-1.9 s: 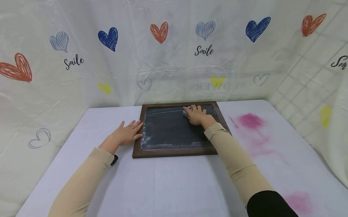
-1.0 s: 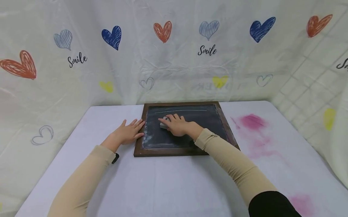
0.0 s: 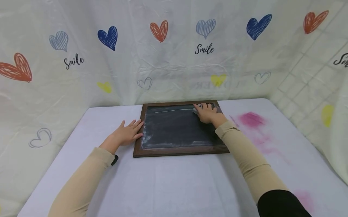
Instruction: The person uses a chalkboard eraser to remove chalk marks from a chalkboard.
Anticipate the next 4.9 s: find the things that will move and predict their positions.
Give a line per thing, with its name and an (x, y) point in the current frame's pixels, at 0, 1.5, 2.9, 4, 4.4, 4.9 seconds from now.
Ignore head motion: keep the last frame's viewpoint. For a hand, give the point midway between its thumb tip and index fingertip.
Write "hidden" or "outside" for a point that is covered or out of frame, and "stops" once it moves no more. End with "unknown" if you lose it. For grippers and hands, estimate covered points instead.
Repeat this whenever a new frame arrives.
gray chalkboard eraser: (200, 110) (165, 118) (206, 106) (181, 107) (161, 109) (159, 110)
right hand: (201, 109) (166, 118) (208, 105) (182, 107) (162, 109) (161, 110)

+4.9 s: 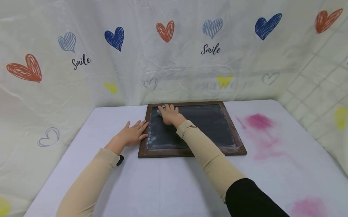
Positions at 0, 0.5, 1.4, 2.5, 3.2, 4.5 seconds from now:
gray chalkboard eraser: (164, 111) (201, 107) (202, 107) (159, 112) (203, 106) (176, 108)
right hand: (166, 111) (202, 106) (203, 106) (160, 112) (204, 105) (177, 107)

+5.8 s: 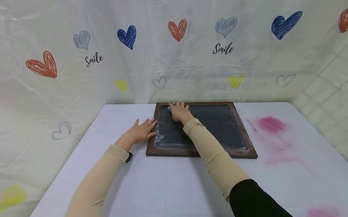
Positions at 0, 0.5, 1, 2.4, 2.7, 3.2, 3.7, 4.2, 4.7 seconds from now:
gray chalkboard eraser: (174, 108) (173, 109) (204, 107) (183, 121) (173, 135) (186, 121) (217, 108) (197, 108) (172, 114)
right hand: (175, 108) (174, 108) (205, 106) (184, 122) (174, 136) (187, 122) (219, 107) (198, 108) (174, 114)

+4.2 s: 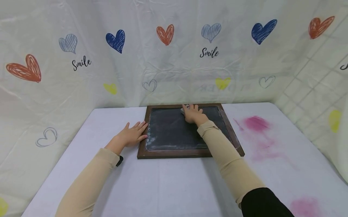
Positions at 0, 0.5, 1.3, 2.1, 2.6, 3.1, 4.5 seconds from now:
gray chalkboard eraser: (187, 110) (163, 116) (203, 109) (166, 131) (193, 116) (207, 112) (193, 114)
right hand: (188, 109) (165, 116) (204, 108) (167, 132) (194, 116) (208, 111) (193, 114)

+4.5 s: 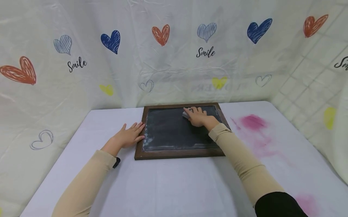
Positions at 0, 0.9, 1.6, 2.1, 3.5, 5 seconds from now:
gray chalkboard eraser: (190, 113) (187, 114) (164, 126) (186, 113) (172, 127) (170, 119)
right hand: (190, 113) (188, 114) (165, 127) (187, 113) (173, 128) (170, 121)

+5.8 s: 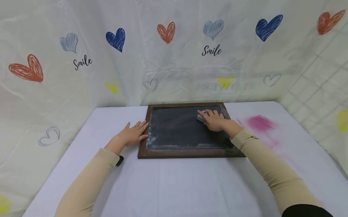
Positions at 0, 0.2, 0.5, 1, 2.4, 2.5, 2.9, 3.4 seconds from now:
gray chalkboard eraser: (204, 117) (211, 113) (204, 110) (174, 119) (215, 108) (220, 108) (240, 110) hidden
right hand: (206, 117) (212, 112) (205, 110) (174, 121) (216, 107) (222, 107) (242, 109) unknown

